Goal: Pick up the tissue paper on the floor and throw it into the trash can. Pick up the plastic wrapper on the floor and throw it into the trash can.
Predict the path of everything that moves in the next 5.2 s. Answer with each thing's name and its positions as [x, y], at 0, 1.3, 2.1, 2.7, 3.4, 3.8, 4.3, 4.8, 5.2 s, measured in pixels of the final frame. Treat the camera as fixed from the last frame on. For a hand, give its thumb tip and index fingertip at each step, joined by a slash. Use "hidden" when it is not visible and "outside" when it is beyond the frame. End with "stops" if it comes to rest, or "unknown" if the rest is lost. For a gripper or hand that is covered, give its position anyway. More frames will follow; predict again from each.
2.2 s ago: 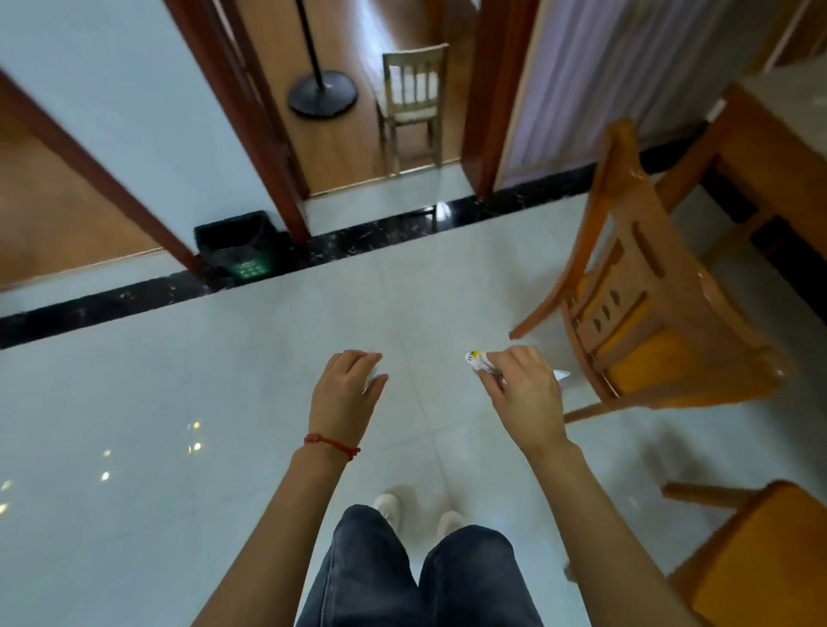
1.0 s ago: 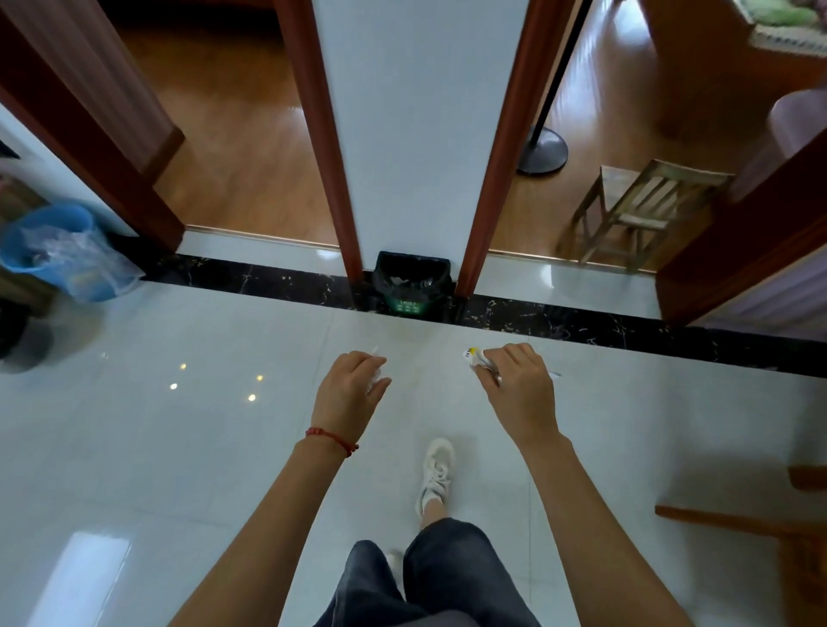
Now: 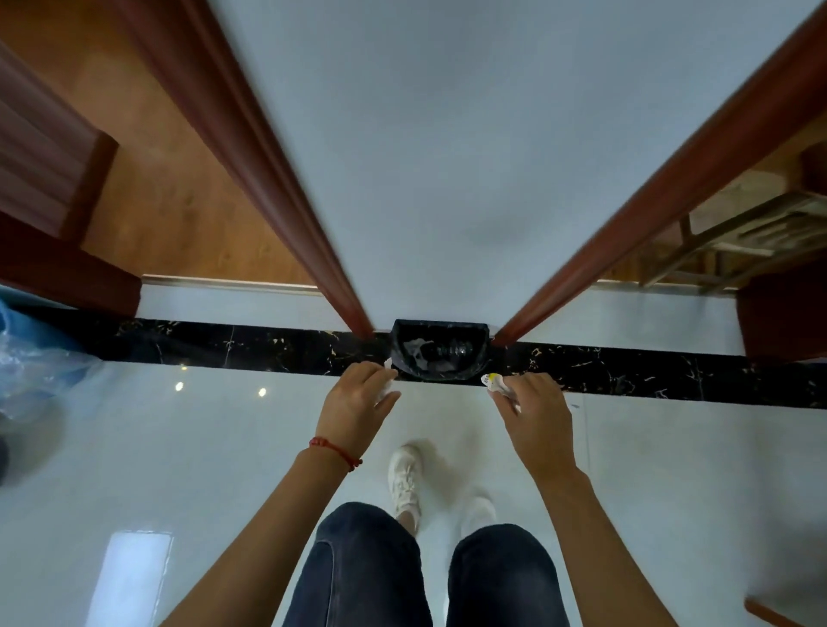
white tissue with yellow print: [500, 387] [473, 368] [440, 347] [440, 347] [440, 347] [440, 347] [440, 347] hidden hidden
small crumpled white tissue: [389, 378] [438, 342] [423, 343] [423, 343] hidden hidden hidden hidden hidden
left hand: [391, 403]/[390, 380] [438, 351]/[430, 333] [414, 378]/[402, 367] [425, 382]/[405, 361] [464, 388]/[443, 362] [519, 445]/[497, 405] outside outside outside
right hand: [493, 390]/[503, 392] [468, 365]/[473, 365] [441, 362]/[454, 338] [489, 371]/[506, 346] [568, 420]/[598, 403] [640, 546]/[663, 542] outside outside outside

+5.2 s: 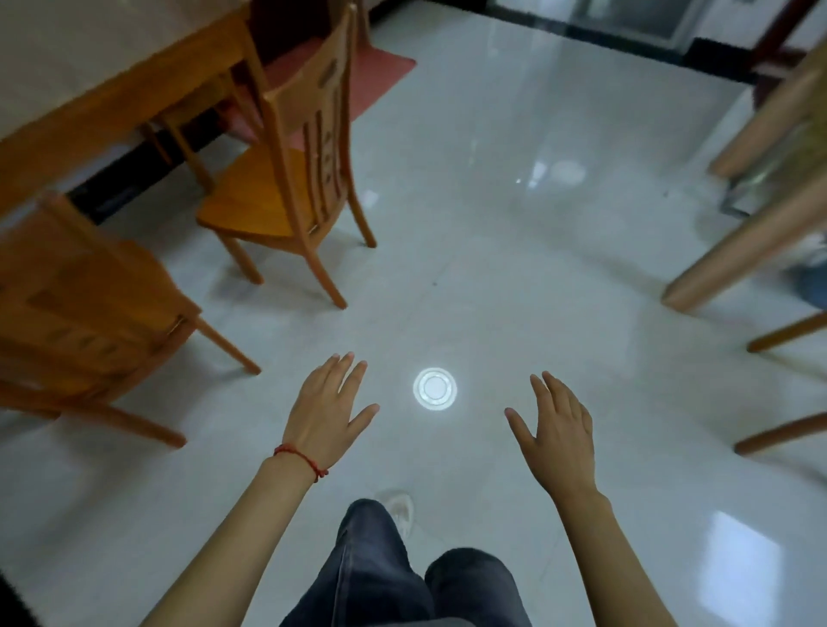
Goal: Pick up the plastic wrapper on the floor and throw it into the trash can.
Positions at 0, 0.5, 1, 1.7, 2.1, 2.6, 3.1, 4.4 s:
left hand: [381, 390]/[358, 377] [498, 268]/[475, 262] [604, 152]/[571, 162] [631, 36]/[600, 58] [613, 6]/[583, 33] [542, 8]/[517, 35] [446, 9]/[428, 11] [368, 102]/[356, 111]
right hand: [510, 407]/[537, 382] [601, 316]/[632, 301] [688, 189]/[711, 181] [692, 58]/[706, 50] [662, 12]/[666, 7] outside/[564, 1] outside [369, 90]/[360, 91]

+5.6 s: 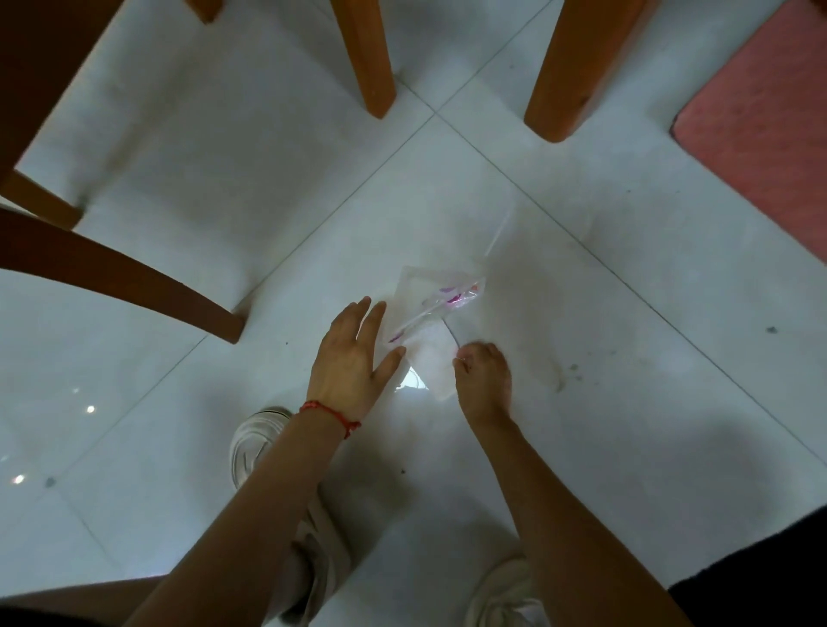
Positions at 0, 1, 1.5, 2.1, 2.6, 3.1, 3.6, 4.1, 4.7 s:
clear plastic wrapper with purple print: [437, 303] [456, 311] [429, 281] hidden hidden hidden hidden hidden hidden
folded white paper tissue: [435, 358] [499, 356] [546, 328] hidden hidden hidden hidden hidden hidden
left hand: [404, 344]/[376, 307] [461, 329]/[446, 280] [422, 313]/[405, 228] unknown
right hand: [458, 360]/[459, 359] [532, 351]/[529, 344] [580, 337]/[576, 336] unknown

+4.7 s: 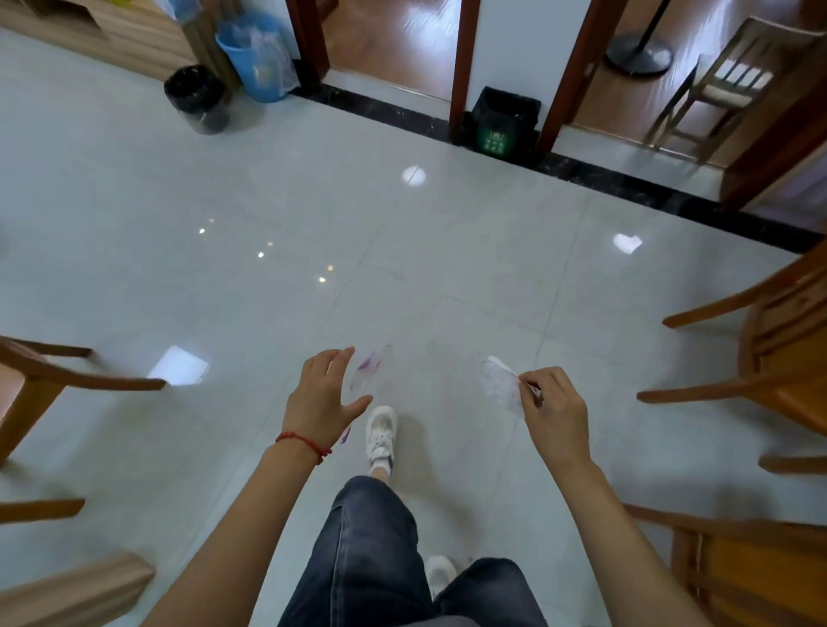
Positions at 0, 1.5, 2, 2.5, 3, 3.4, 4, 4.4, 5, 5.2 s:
clear plastic wrapper with purple print: [367, 370] [454, 43] [481, 18] [491, 41] [496, 95] [505, 110] stops
folded white paper tissue: [501, 384] [534, 53] [545, 29] [542, 50] [530, 101] [528, 120] [517, 113] [508, 116] stops
left hand: [367, 399]/[349, 353] outside outside outside [503, 64]/[504, 51] [506, 84]/[511, 73] [498, 78]/[493, 78] [492, 78]/[487, 77] [508, 26]/[501, 29] outside
right hand: [525, 386]/[523, 385] [549, 1]/outside outside outside [542, 62]/[543, 59] [538, 86]/[539, 81] [529, 80]/[528, 80] [518, 81]/[524, 78] [538, 34]/[548, 41] [548, 9]/[559, 20]

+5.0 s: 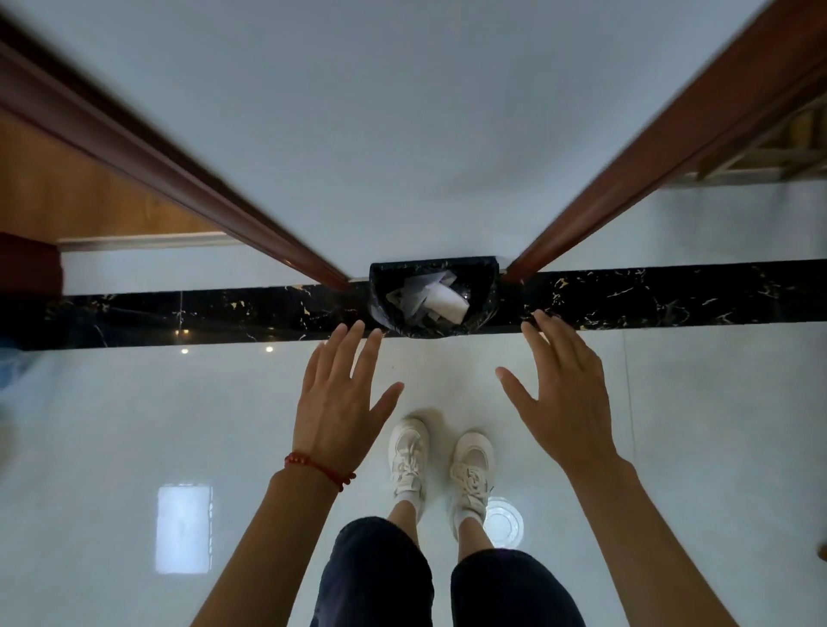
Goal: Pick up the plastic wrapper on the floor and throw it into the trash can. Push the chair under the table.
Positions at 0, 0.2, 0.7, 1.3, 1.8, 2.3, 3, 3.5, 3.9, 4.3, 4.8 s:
left hand: [399, 380]/[372, 339] [399, 399]/[368, 342] [475, 525]/[451, 387] unknown
right hand: [502, 362]/[526, 328] [542, 407]/[572, 362] outside unknown

